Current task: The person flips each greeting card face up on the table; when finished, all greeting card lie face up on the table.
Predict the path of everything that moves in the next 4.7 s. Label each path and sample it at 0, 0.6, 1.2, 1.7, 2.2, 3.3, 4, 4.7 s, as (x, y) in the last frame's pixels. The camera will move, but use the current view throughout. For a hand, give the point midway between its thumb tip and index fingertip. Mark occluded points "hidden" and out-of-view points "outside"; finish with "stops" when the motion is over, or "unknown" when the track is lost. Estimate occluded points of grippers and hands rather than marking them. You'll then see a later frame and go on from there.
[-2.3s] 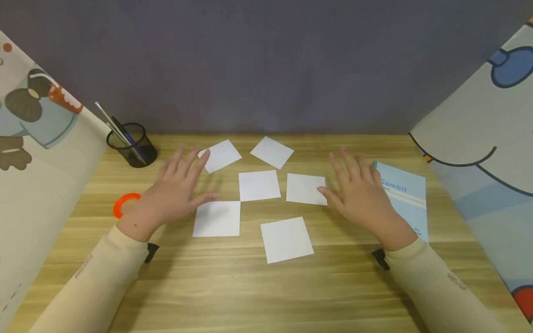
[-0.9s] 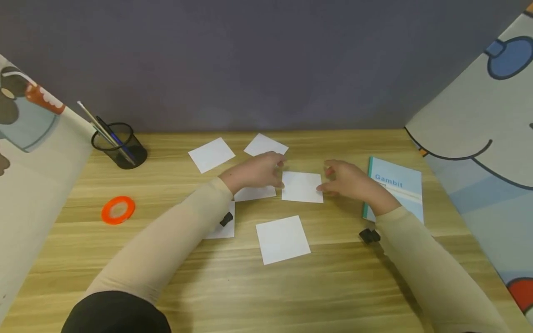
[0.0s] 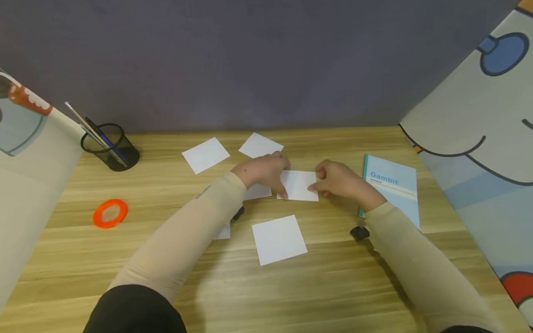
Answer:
white greeting card with red blossom print: (298, 185) (298, 185) (297, 185) (298, 184) (298, 184) (297, 183) (297, 182) (299, 174)
left hand: (292, 183) (290, 184) (289, 184) (290, 184) (291, 183) (290, 174) (289, 172) (291, 164)
right hand: (316, 179) (314, 180) (315, 178) (316, 177) (316, 177) (317, 177) (316, 175) (321, 167)

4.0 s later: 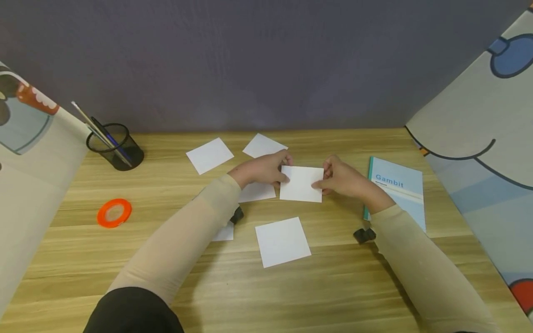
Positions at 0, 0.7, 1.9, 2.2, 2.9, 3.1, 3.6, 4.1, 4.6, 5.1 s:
white greeting card with red blossom print: (301, 184) (303, 176) (303, 161) (307, 154) (315, 157) (318, 158) (317, 163) (312, 166) stops
left hand: (293, 173) (296, 166) (298, 155) (299, 151) (302, 155) (302, 160) (299, 170) (298, 176) (296, 176) (300, 182)
right hand: (320, 177) (326, 169) (333, 157) (330, 156) (332, 155) (333, 153) (330, 156) stops

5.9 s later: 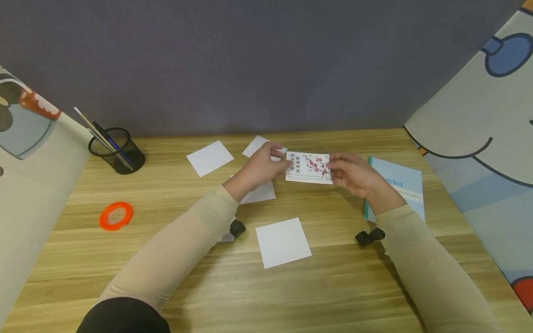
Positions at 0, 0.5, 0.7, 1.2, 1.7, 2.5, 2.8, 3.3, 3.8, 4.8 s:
white greeting card with red blossom print: (310, 168) (308, 168) (308, 169) (306, 173) (306, 177) stops
left hand: (289, 154) (290, 161) (290, 162) (289, 165) (291, 170) (293, 169) (294, 171) (293, 168) (293, 168) (288, 194)
right hand: (331, 160) (331, 161) (331, 162) (327, 167) (326, 171) (326, 172) (325, 171) (323, 170) (325, 171) (314, 180)

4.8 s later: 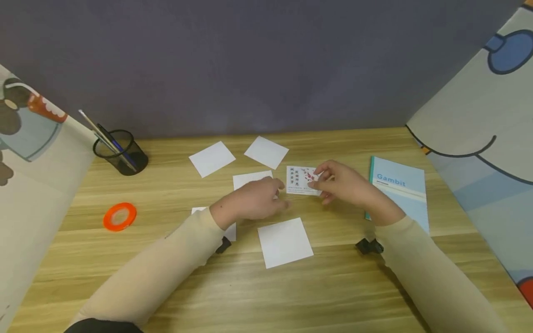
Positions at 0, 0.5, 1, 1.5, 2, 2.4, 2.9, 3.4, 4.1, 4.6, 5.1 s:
white greeting card with red blossom print: (285, 242) (285, 242) (285, 242) (286, 242) (285, 235) (283, 233) (283, 231) (282, 230) (282, 224) (282, 218) (283, 213)
left hand: (289, 194) (279, 234) (277, 245) (275, 246) (272, 239) (271, 235) (271, 232) (272, 229) (271, 217) (271, 210) (273, 204)
right hand: (315, 180) (306, 198) (301, 216) (302, 222) (302, 221) (301, 218) (302, 217) (303, 216) (304, 212) (304, 205) (304, 202)

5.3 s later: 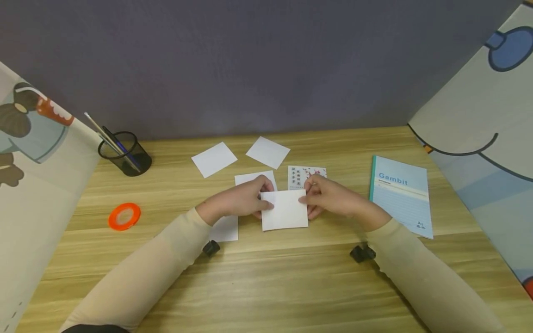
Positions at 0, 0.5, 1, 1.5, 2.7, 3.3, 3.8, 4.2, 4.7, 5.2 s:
white greeting card with red blossom print: (284, 210) (285, 204) (285, 197) (287, 191) (299, 187) (296, 193) (295, 195) stops
left hand: (274, 201) (275, 196) (276, 191) (279, 187) (284, 192) (285, 200) (284, 205) (281, 205) (280, 193) (277, 191)
right hand: (305, 198) (306, 190) (311, 181) (314, 177) (311, 179) (312, 182) stops

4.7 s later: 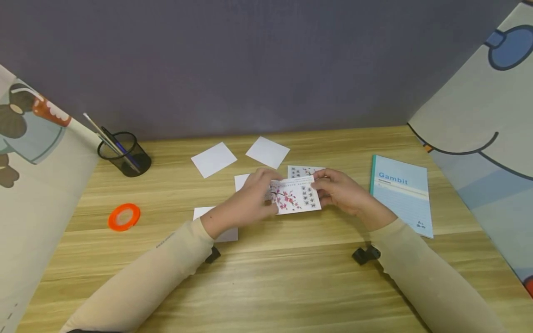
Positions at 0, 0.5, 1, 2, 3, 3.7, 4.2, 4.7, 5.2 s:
white greeting card with red blossom print: (296, 195) (295, 197) (293, 205) (290, 215) stops
left hand: (281, 193) (278, 191) (277, 201) (277, 207) (279, 212) (279, 213) (279, 214) (278, 211) (262, 189)
right hand: (315, 184) (314, 186) (312, 195) (310, 207) (310, 207) (310, 207) (310, 208) (310, 207) (309, 202)

